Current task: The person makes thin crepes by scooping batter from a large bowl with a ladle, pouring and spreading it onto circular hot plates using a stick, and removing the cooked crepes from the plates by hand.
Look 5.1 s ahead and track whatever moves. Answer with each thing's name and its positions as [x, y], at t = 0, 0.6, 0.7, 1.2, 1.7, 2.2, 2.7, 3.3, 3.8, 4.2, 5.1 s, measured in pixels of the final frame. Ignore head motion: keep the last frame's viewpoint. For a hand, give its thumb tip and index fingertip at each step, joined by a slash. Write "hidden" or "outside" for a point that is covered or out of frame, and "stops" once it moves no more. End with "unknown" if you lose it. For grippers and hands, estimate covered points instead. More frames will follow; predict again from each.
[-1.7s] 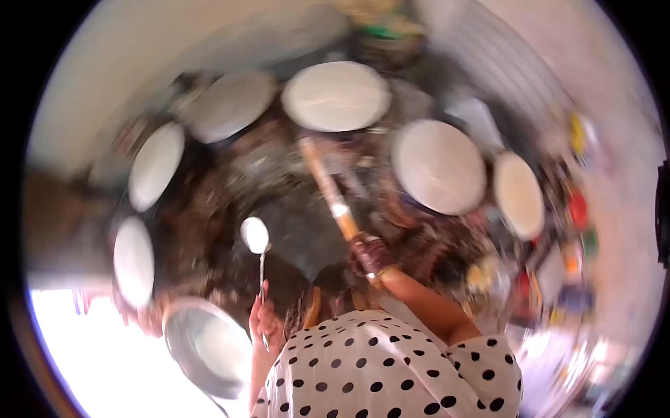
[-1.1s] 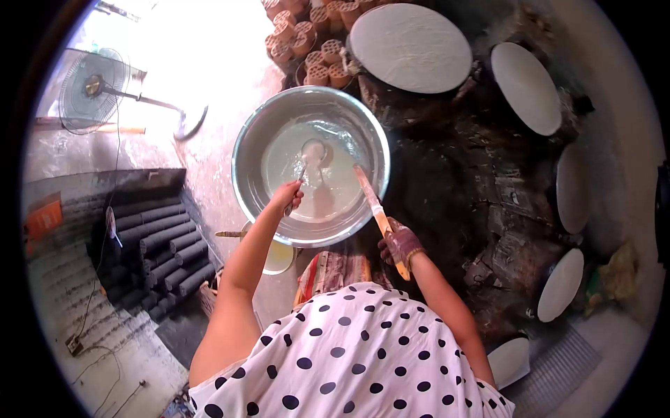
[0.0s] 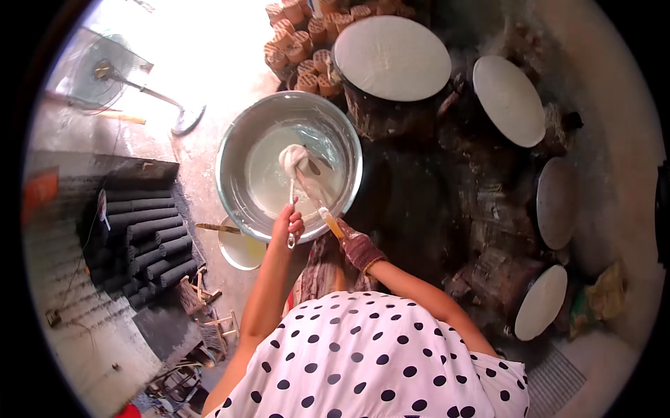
metal ladle: [292, 178] [187, 196] [208, 201] [407, 157] [583, 220] [586, 223] [590, 143] [575, 151] [578, 157] [569, 162] [555, 161]
flat wooden spreading stick: [325, 212] [284, 195] [293, 185] [437, 219] [529, 274] [565, 268] [561, 243] [567, 218] [570, 229] [567, 214] [578, 220]
left hand: [291, 204]/[297, 198] [190, 238]/[198, 225] [205, 232]/[213, 222] [365, 195]/[383, 189] [565, 220]/[565, 224] [576, 224]/[573, 224] [571, 156]/[573, 147] [559, 157]/[557, 159] [561, 170]/[559, 169] [553, 178]/[552, 177] [540, 179]/[540, 177]
right hand: [342, 238]/[337, 220] [333, 228]/[326, 213] [337, 220]/[333, 208] [441, 267]/[455, 252] [503, 311]/[512, 305] [546, 289]/[552, 286] [546, 246]/[550, 247] [557, 235]/[555, 236] [561, 248]/[563, 246] [560, 237]/[561, 235] [570, 236]/[571, 233]

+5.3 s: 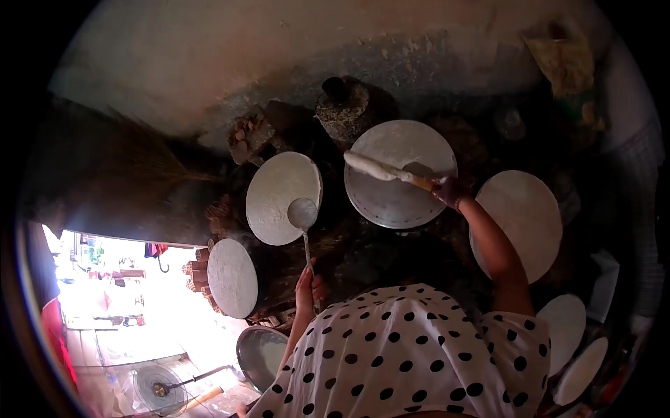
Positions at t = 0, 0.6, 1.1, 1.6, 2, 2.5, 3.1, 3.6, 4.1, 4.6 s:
metal ladle: [305, 231] [307, 248] [307, 264] [295, 277] [279, 297] [288, 294] [314, 271] [327, 261] [328, 261] [363, 241]
flat wooden spreading stick: [405, 177] [412, 153] [408, 194] [366, 209] [354, 218] [369, 225] [422, 226] [443, 205] [409, 204] [434, 197]
left hand: [307, 270]/[313, 259] [310, 286]/[315, 276] [311, 300]/[316, 290] [296, 311]/[303, 303] [280, 330]/[286, 321] [285, 326]/[293, 317] [307, 310]/[317, 300] [320, 300]/[329, 291] [319, 300]/[328, 291] [349, 271]/[358, 267]
right hand: [433, 187]/[432, 179] [436, 167]/[436, 163] [442, 195]/[436, 187] [367, 233]/[375, 238] [356, 235]/[356, 244] [384, 247]/[384, 255] [430, 250]/[428, 258] [443, 233]/[445, 236] [424, 223]/[427, 214] [441, 220]/[442, 213]

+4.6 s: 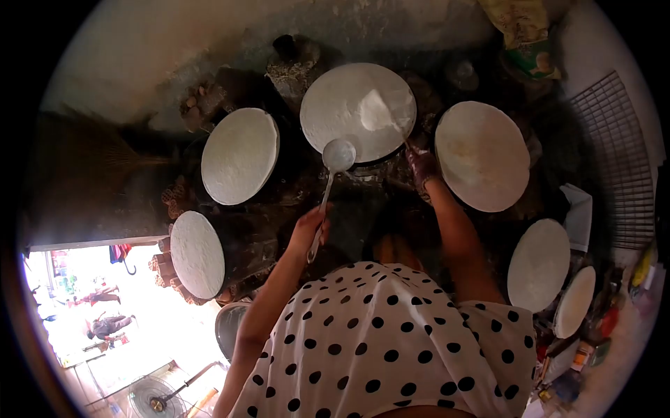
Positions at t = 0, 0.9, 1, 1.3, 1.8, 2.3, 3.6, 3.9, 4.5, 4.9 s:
metal ladle: [332, 173] [311, 141] [292, 172] [255, 251] [209, 300] [216, 341] [280, 230] [345, 214] [468, 206] [521, 225]
flat wooden spreading stick: [399, 131] [369, 159] [394, 151] [374, 177] [278, 201] [211, 232] [418, 166] [425, 141] [620, 241] [569, 348]
thin round cooked crepe: [482, 157] [482, 157] [482, 157] [482, 157] [482, 157] [482, 157] [482, 157] [485, 160] [583, 207] [594, 310]
left hand: [321, 209]/[330, 204] [299, 180]/[312, 173] [282, 215]/[295, 208] [256, 301]/[263, 286] [225, 330]/[228, 317] [237, 366]/[237, 354] [265, 288]/[273, 273] [318, 282]/[330, 265] [436, 253]/[444, 243] [492, 252]/[496, 248]
right hand: [409, 152]/[409, 147] [392, 180]/[394, 173] [399, 189]/[405, 182] [396, 206]/[404, 204] [295, 227]/[314, 224] [228, 250]/[233, 248] [422, 196]/[434, 192] [437, 157]/[447, 152] [596, 240]/[595, 243] [568, 330]/[564, 328]

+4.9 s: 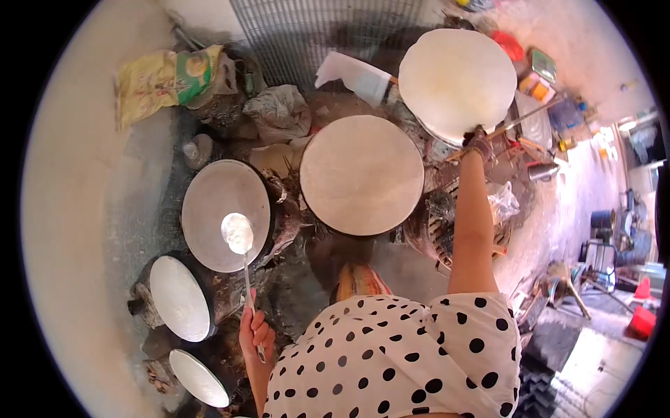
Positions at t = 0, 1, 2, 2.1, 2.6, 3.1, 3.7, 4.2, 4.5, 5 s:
metal ladle: [243, 254] [290, 415] outside outside outside outside outside outside outside outside
flat wooden spreading stick: [502, 130] [296, 313] outside outside outside outside outside outside outside outside
thin round cooked crepe: [457, 84] [462, 123] stops
left hand: [246, 311]/[253, 295] outside outside outside outside outside outside outside outside outside
right hand: [476, 127]/[470, 133] [333, 326]/[332, 321] outside outside outside outside outside outside outside outside

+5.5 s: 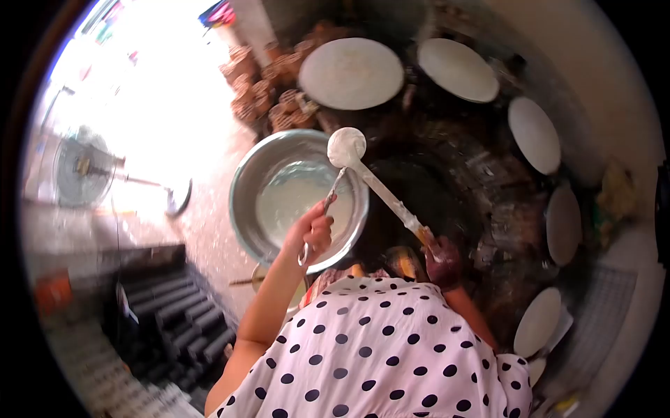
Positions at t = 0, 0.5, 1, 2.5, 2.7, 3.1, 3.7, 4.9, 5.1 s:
metal ladle: [342, 167] [533, 189] [588, 240] [568, 154] [565, 148] [565, 162] [561, 173] [551, 171] [550, 172]
flat wooden spreading stick: [406, 218] [514, 245] [571, 279] [565, 241] [568, 248] [565, 233] [567, 243] [570, 233] [562, 233]
left hand: [320, 209]/[334, 199] [508, 202]/[513, 204] [579, 237]/[578, 239] [550, 162]/[546, 166] [549, 162]/[545, 167] [549, 179]/[546, 184] [545, 194]/[542, 198] [538, 191]/[537, 195] [538, 194]/[536, 199]
right hand: [429, 249]/[428, 232] [503, 276]/[516, 269] [554, 300]/[562, 297] [554, 245]/[555, 248] [562, 253]/[562, 252] [557, 245]/[557, 243] [560, 253]/[559, 251] [563, 249]/[561, 247] [562, 256]/[564, 250]

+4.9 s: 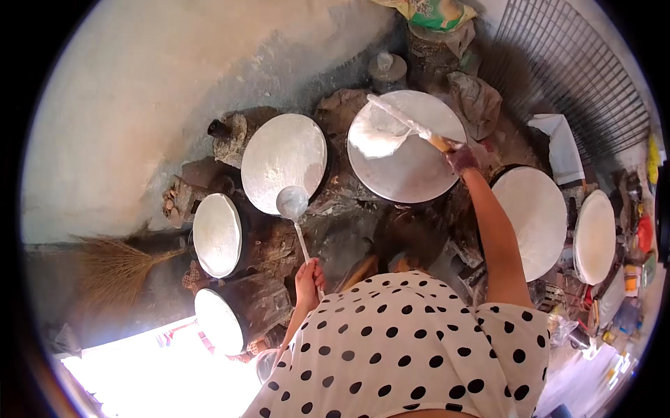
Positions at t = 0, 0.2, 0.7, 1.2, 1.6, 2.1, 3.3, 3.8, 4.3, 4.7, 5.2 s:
metal ladle: [295, 220] [295, 227] [297, 254] [297, 255] [278, 280] [272, 283] [329, 254] [337, 254] [367, 209] [390, 171] [362, 208]
flat wooden spreading stick: [423, 132] [411, 161] [422, 146] [419, 169] [395, 200] [408, 214] [453, 166] [425, 180] [437, 183] [410, 191] [417, 188]
left hand: [311, 261]/[317, 261] [313, 267]/[320, 268] [317, 291]/[324, 292] [308, 295]/[312, 286] [286, 316]/[289, 304] [278, 317]/[281, 304] [332, 295]/[334, 281] [333, 296]/[337, 282] [357, 243]/[362, 239] [386, 194]/[392, 194] [347, 242]/[359, 234]
right hand: [440, 158]/[439, 153] [446, 171]/[440, 160] [449, 161]/[444, 149] [427, 213]/[427, 212] [385, 213]/[378, 217] [406, 231]/[401, 238] [455, 188]/[451, 200] [431, 199]/[429, 192] [447, 198]/[442, 189] [410, 216]/[413, 203] [429, 214]/[430, 198]

